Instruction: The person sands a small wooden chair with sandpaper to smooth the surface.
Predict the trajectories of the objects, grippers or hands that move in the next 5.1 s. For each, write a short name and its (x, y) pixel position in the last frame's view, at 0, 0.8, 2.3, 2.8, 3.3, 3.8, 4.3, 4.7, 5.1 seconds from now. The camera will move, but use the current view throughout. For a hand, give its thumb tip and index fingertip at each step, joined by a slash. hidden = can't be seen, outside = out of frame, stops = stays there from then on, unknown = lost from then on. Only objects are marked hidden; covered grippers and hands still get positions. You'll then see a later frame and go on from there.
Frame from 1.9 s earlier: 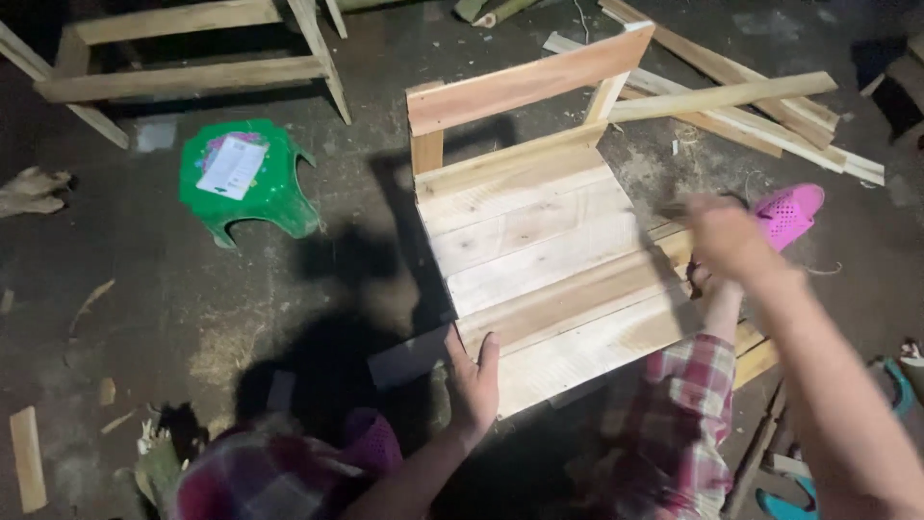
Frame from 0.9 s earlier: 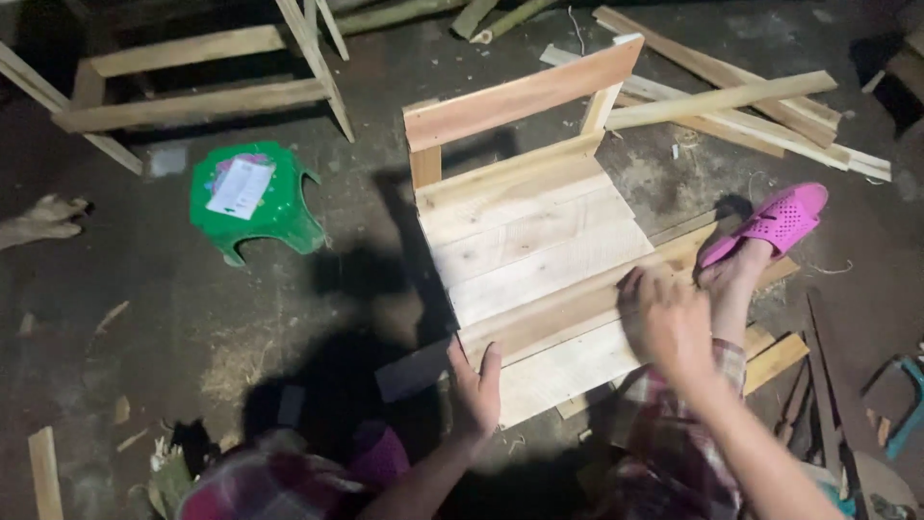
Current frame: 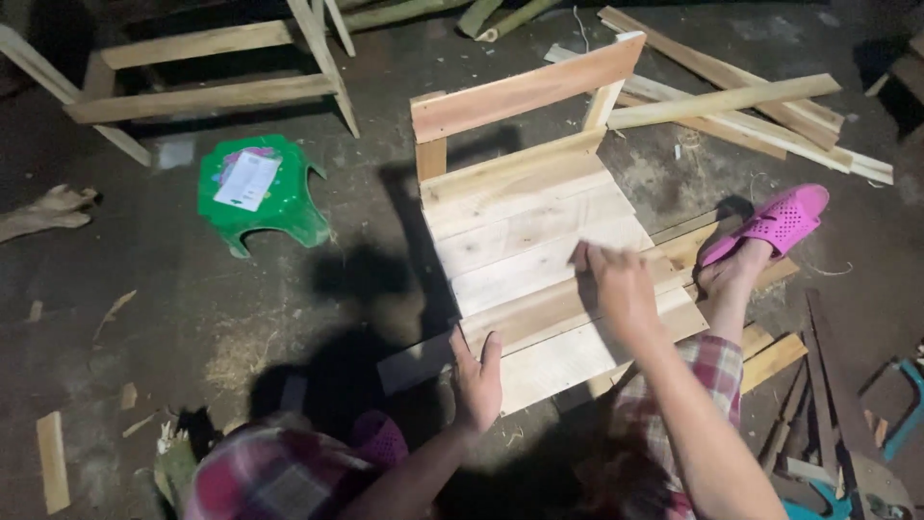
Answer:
reddish-brown sandpaper block: (593, 261) (579, 212) (597, 290) (583, 278) (588, 211) (648, 321) (513, 353) (470, 210) (528, 356)
left hand: (494, 342)/(457, 318) (491, 340)/(460, 322) (491, 340)/(469, 313) (490, 339)/(467, 316) (494, 343)/(477, 319) (494, 329)/(465, 313) (469, 338)/(464, 318) stops
right hand: (589, 270)/(587, 245) (580, 230)/(571, 214) (607, 305)/(586, 277) (580, 295)/(569, 268) (589, 227)/(577, 219) (657, 336)/(634, 308) (512, 379)/(504, 338) (468, 230)/(459, 222) (526, 387)/(516, 338)

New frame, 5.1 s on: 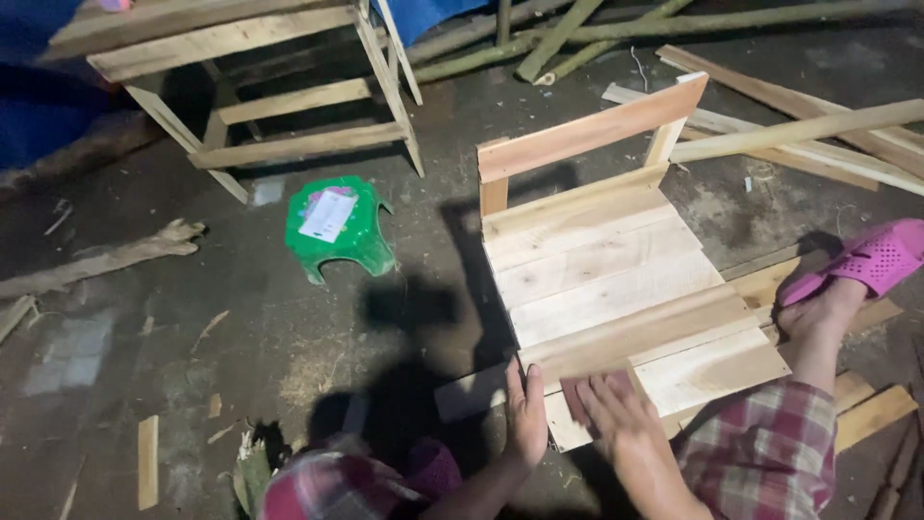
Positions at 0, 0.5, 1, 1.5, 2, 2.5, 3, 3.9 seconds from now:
reddish-brown sandpaper block: (593, 394) (510, 246) (584, 422) (534, 262) (575, 401) (513, 267) (595, 461) (597, 408)
left hand: (531, 372)/(520, 353) (529, 371)/(520, 349) (520, 372)/(522, 350) (518, 377)/(523, 353) (512, 371)/(512, 351) (519, 378)/(524, 355) (523, 367)/(517, 346) (530, 362)/(500, 333)
right hand: (591, 427)/(580, 374) (504, 257)/(499, 255) (579, 452)/(568, 405) (540, 289)/(516, 267) (572, 428)/(562, 386) (506, 280)/(497, 269) (596, 488)/(579, 440) (577, 446)/(576, 396)

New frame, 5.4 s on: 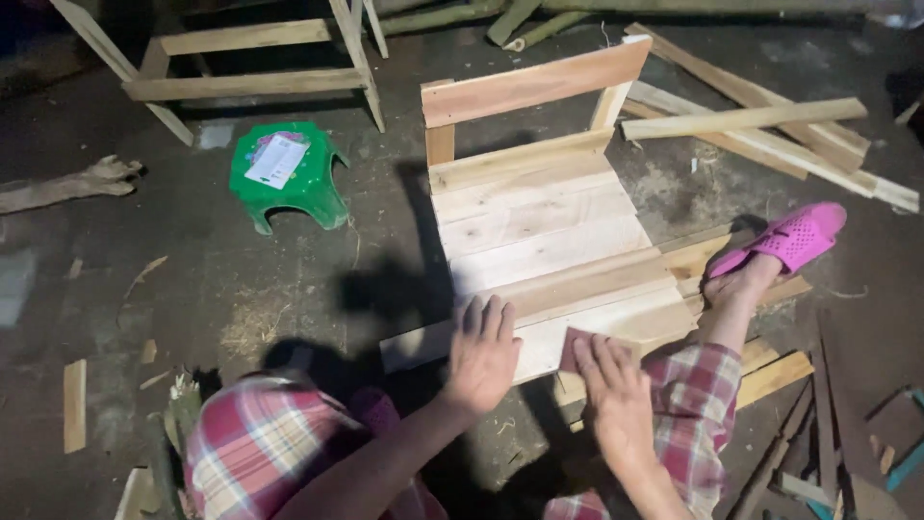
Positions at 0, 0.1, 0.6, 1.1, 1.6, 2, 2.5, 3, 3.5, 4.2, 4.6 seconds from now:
reddish-brown sandpaper block: (592, 355) (585, 358) (618, 322) (572, 204) (557, 207) (549, 224) (543, 204) (596, 331) (528, 206) (443, 222) (552, 203)
left hand: (508, 349)/(493, 308) (536, 348)/(502, 302) (551, 381)/(540, 315) (560, 384)/(551, 321) (554, 381)/(546, 317) (553, 382)/(547, 317) (546, 385)/(545, 319) (547, 378)/(542, 313) (548, 379)/(542, 317) (542, 383)/(535, 327) (549, 372)/(544, 314)
right hand: (603, 374)/(592, 337) (588, 390)/(576, 344) (596, 346)/(601, 306) (554, 209)/(560, 192) (558, 231)/(557, 195) (560, 263)/(551, 199) (543, 224)/(543, 205) (605, 355)/(596, 306) (515, 210)/(515, 215) (443, 215)/(436, 216) (562, 217)/(560, 187)

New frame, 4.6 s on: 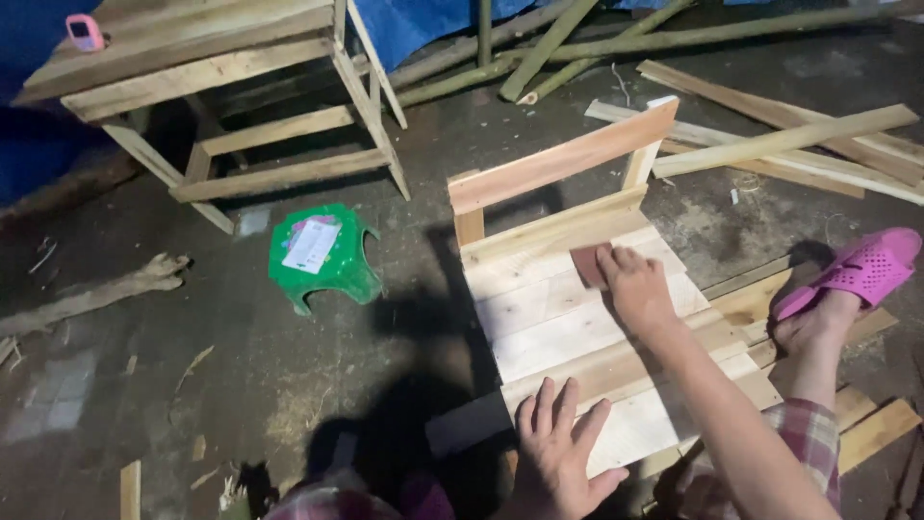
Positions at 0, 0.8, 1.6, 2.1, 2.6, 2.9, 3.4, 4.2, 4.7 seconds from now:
reddish-brown sandpaper block: (596, 266) (671, 344) (694, 349) (637, 285) (675, 401) (626, 329) (703, 449) (721, 428) (642, 245)
left hand: (628, 470)/(611, 403) (622, 473)/(604, 401) (630, 478)/(612, 407) (638, 481)/(619, 407) (629, 474)/(611, 403) (633, 477)/(615, 404) (633, 470)/(617, 400) (638, 474)/(620, 402) (652, 469)/(625, 404)
right hand: (610, 280)/(603, 248) (665, 368)/(659, 324) (691, 369)/(677, 326) (621, 298)/(619, 275) (668, 429)/(661, 374) (610, 342)/(607, 314) (698, 466)/(679, 411) (718, 452)/(701, 393) (644, 258)/(638, 241)

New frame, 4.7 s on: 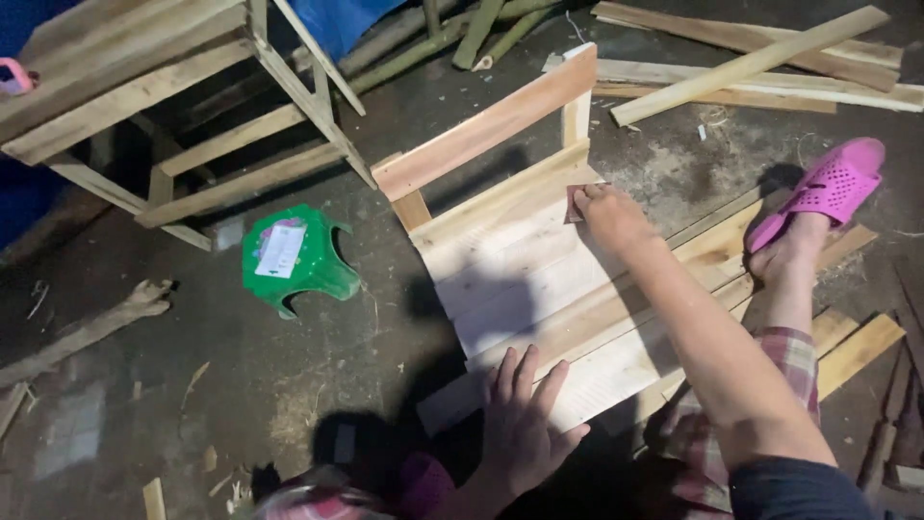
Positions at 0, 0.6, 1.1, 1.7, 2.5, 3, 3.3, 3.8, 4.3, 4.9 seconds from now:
reddish-brown sandpaper block: (586, 204) (647, 316) (618, 307) (574, 217) (591, 223) (664, 340) (590, 227) (651, 383) (642, 391) (567, 417)
left hand: (589, 428)/(562, 367) (581, 440)/(557, 370) (575, 433)/(551, 368) (588, 436)/(561, 369) (589, 432)/(562, 366) (582, 434)/(559, 366) (589, 434)/(560, 367) (590, 436)/(555, 368) (546, 417)/(542, 376) (493, 381)/(452, 344)
right hand: (588, 217)/(582, 200) (638, 337)/(629, 300) (613, 325)/(598, 293) (579, 231)/(571, 215) (588, 240)/(585, 221) (665, 360)/(652, 312) (590, 239)/(584, 222) (665, 402)/(646, 365) (628, 391)/(645, 383) (586, 446)/(544, 408)

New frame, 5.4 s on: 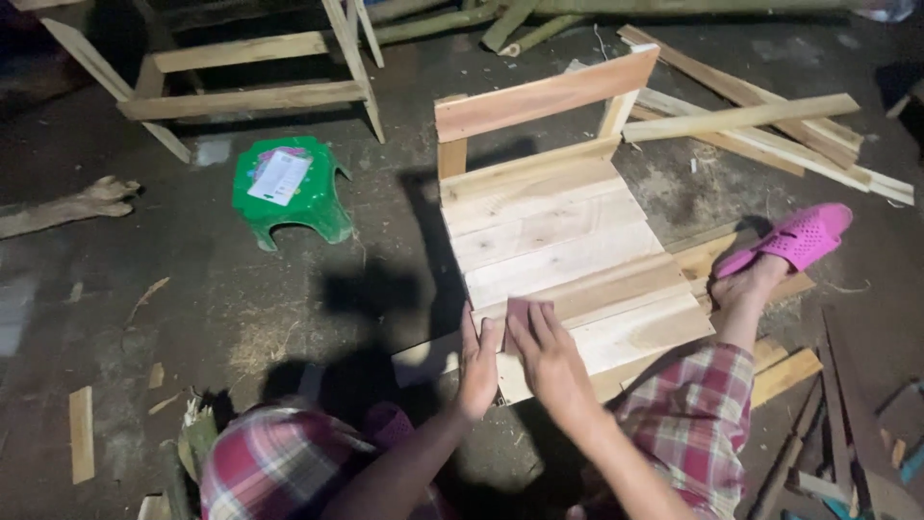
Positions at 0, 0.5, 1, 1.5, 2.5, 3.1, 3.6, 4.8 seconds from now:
reddish-brown sandpaper block: (530, 325) (536, 355) (478, 267) (483, 265) (471, 218) (511, 288) (529, 324) (516, 227)
left hand: (488, 319)/(470, 300) (474, 322)/(477, 303) (468, 324)/(470, 302) (467, 329)/(482, 331) (464, 323)/(489, 322) (473, 316)/(483, 305) (458, 301)/(483, 310) (461, 309)/(492, 309)
right hand: (522, 350)/(514, 313) (538, 385)/(528, 340) (482, 290)/(470, 260) (489, 287)/(475, 255) (467, 238)/(464, 217) (511, 312)/(503, 278) (531, 353)/(516, 315) (487, 249)/(501, 216)

